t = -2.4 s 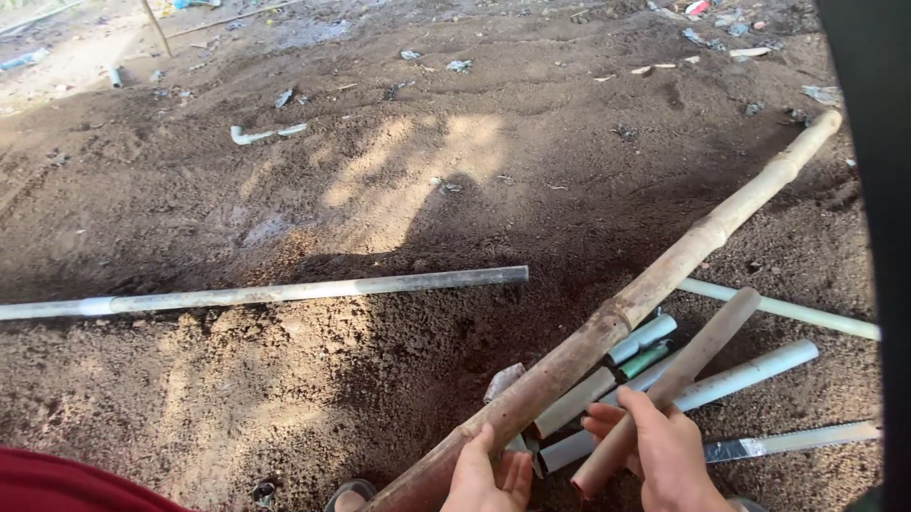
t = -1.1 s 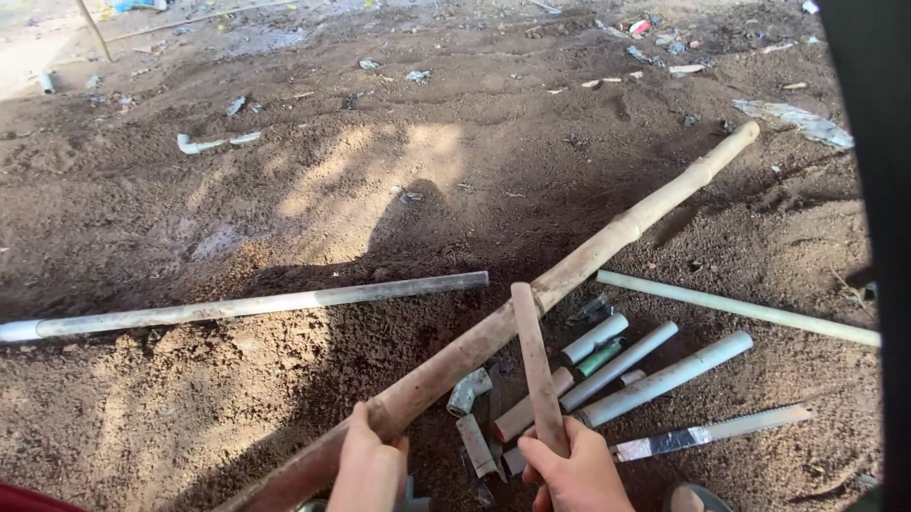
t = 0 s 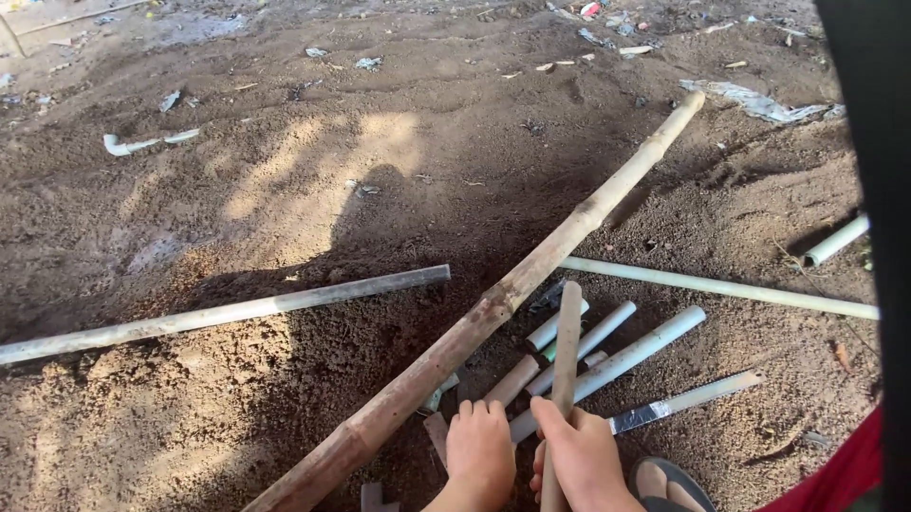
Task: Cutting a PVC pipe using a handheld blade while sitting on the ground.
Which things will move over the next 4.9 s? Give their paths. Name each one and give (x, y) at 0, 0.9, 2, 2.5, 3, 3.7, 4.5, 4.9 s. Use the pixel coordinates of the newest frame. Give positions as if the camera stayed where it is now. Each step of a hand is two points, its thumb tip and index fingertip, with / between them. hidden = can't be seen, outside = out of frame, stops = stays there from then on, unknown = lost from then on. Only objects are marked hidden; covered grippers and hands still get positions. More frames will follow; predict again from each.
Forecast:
medium tan pipe: (562, 387) (608, 322) (503, 389) (481, 400) (488, 352) (521, 320) (556, 319) (525, 335)
pale pipe with black band: (612, 367) (554, 361) (304, 424) (311, 408) stops
long PVC pipe with elbow: (121, 333) (121, 333) (121, 333) (121, 333) (121, 333) (234, 301) (152, 380) (32, 471)
left hand: (497, 438)/(494, 422) (507, 408)/(531, 410) (421, 395)/(428, 401) (409, 366)/(459, 387) (421, 310)/(417, 304) (431, 277)/(419, 286) (412, 349)/(376, 360) (363, 440)/(370, 440)
right hand: (542, 402)/(538, 440) (598, 319)/(584, 339) (498, 390)/(490, 415) (481, 404)/(470, 436) (473, 393)/(457, 432) (481, 377)/(461, 421) (488, 358)/(472, 384) (476, 380)/(476, 405)

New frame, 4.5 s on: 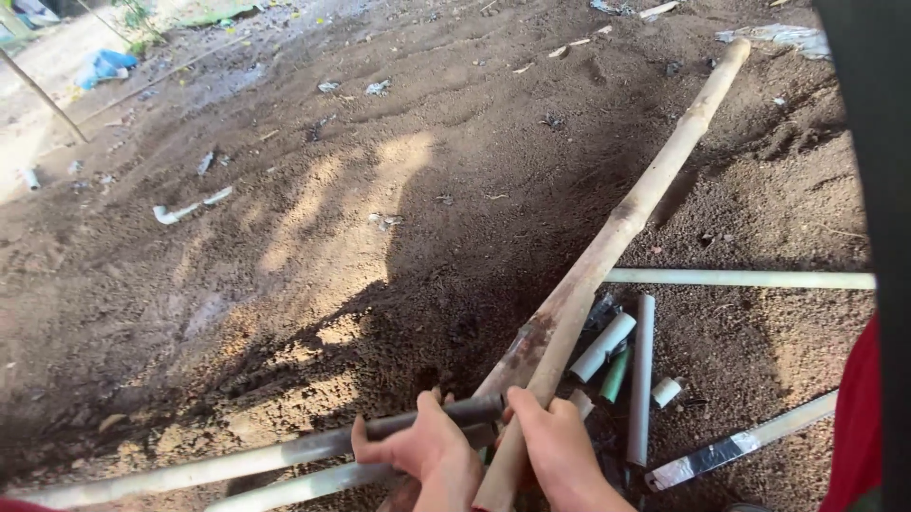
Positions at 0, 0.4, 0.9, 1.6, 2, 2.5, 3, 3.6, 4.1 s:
medium tan pipe: (541, 391) (502, 419) (559, 444) (610, 452) (622, 475) stops
long PVC pipe with elbow: (157, 481) outside outside (90, 443) (206, 368) (225, 364) (218, 388) stops
short brown pipe piece: (578, 407) (578, 407) (578, 407) (578, 407) (578, 407) (533, 442) outside (472, 508) outside
left hand: (433, 391)/(399, 406) (411, 475)/(419, 473) (423, 453)/(448, 453) (428, 434)/(431, 432) (453, 466)/(443, 464) (463, 469)/(456, 481) (438, 391)/(507, 397) (434, 418)/(469, 420) (447, 410)/(481, 409)
right hand: (512, 395)/(500, 423) (502, 420)/(507, 446) (577, 377)/(555, 395) (619, 418)/(623, 426) (598, 471)/(562, 408) (560, 442)/(557, 423) (478, 457)/(469, 479) (503, 488)/(486, 509) (493, 479)/outside

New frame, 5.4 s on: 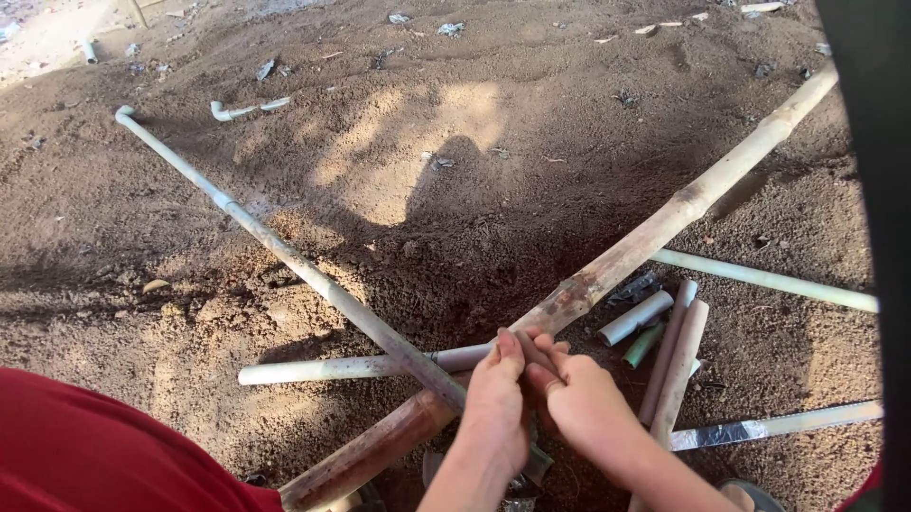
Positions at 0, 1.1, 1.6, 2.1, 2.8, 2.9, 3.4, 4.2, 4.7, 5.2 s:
short brown pipe piece: (544, 373) (534, 369) (520, 371) (526, 376) (526, 364) (532, 364) (527, 344) (525, 344) (523, 351) (523, 352)
left hand: (503, 328)/(540, 327) (500, 313)/(538, 316) (489, 326)/(506, 322) (496, 321)/(517, 321) (500, 329)/(516, 327) (510, 325)/(536, 327) (513, 337)/(539, 331) (531, 344)/(549, 339) (521, 342)/(540, 338) (504, 327)/(520, 314)
right hand: (536, 368)/(525, 375) (533, 367)/(528, 405) (531, 392)/(527, 418) (530, 402)/(529, 421) (540, 396)/(528, 411) (541, 392)/(532, 420) (545, 380)/(529, 397) (548, 380)/(534, 383) (539, 377)/(533, 408) (542, 374)/(535, 407)

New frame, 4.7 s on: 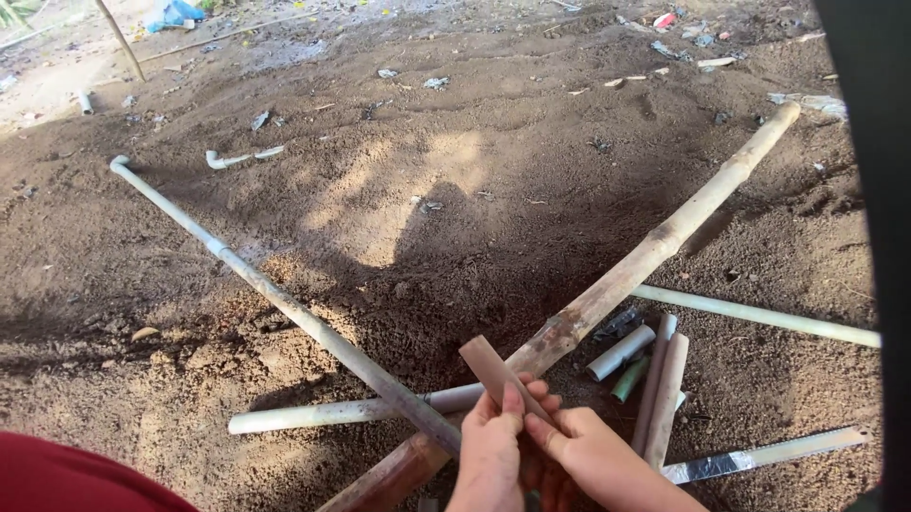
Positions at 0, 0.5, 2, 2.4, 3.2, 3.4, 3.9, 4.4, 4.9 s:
short brown pipe piece: (512, 394) (512, 396) (531, 421) (532, 432) (545, 402) (546, 404) (541, 420) (531, 440) (535, 463)
left hand: (510, 385)/(529, 380) (493, 370)/(508, 356) (503, 363)/(524, 363) (491, 371)/(511, 373) (521, 348)/(561, 332) (532, 358)/(558, 349) (500, 346)/(530, 368) (517, 368)/(541, 371) (534, 341)/(569, 378)
right hand: (529, 420)/(524, 452) (532, 417)/(526, 451) (521, 438)/(514, 458) (520, 432)/(515, 458) (557, 392)/(544, 425) (556, 405)/(541, 424) (554, 381)/(515, 433) (546, 384)/(516, 466) (535, 435)/(521, 480)

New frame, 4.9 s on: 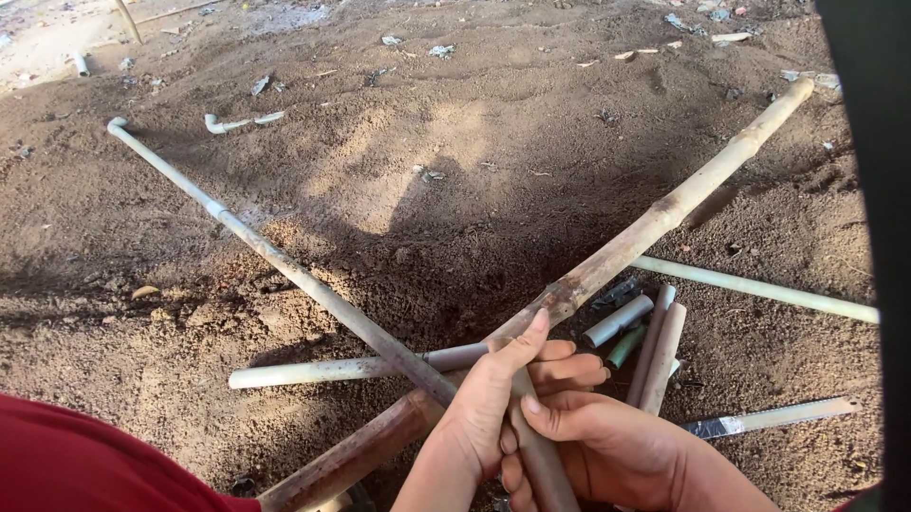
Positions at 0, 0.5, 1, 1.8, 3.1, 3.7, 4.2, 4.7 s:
long PVC pipe with elbow: (285, 265) (285, 265) (285, 265) (285, 265) (285, 265) (286, 266) (277, 255) (334, 128)
short brown pipe piece: (530, 427) (528, 438) (539, 409) (527, 418) (554, 412) (539, 412) (507, 424) (489, 452)
left hand: (532, 309)/(565, 348) (524, 337)/(528, 371) (502, 315)/(538, 332) (511, 314)/(534, 335) (513, 324)/(549, 343) (428, 365)/(399, 391) (394, 329)/(416, 354) (436, 321)/(440, 336)
right hand: (530, 400)/(516, 443) (519, 409)/(512, 439) (527, 367)/(519, 423) (532, 399)/(501, 423) (550, 363)/(529, 398) (512, 437)/(525, 427) (493, 480)/(500, 442) (496, 477)/(496, 471)

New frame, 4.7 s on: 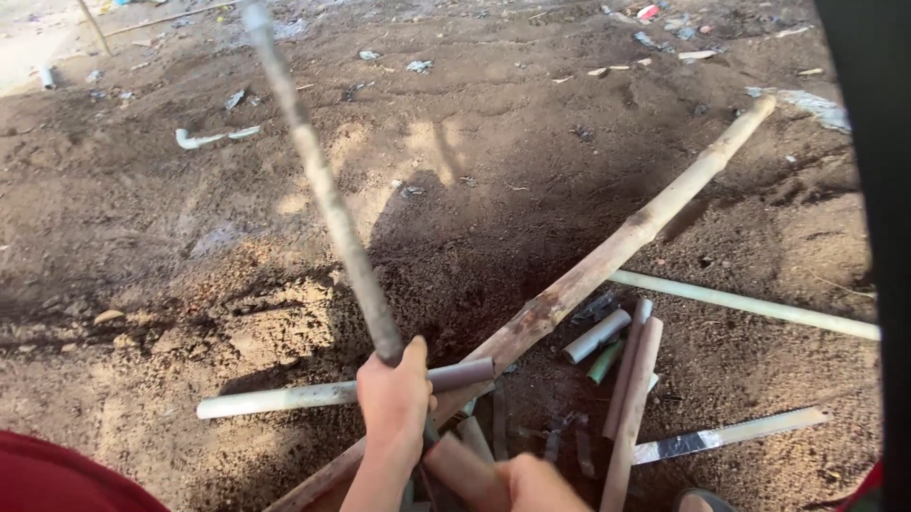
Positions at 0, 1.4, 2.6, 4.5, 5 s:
long PVC pipe with elbow: (306, 149) outside outside hidden hidden
short brown pipe piece: (470, 476) (437, 225) (111, 78) hidden hidden
left hand: (414, 343)/(418, 357) (94, 76)/(53, 95) outside unknown
right hand: (477, 502)/(477, 495) (457, 246)/(454, 204) (26, 122)/(76, 150) outside unknown

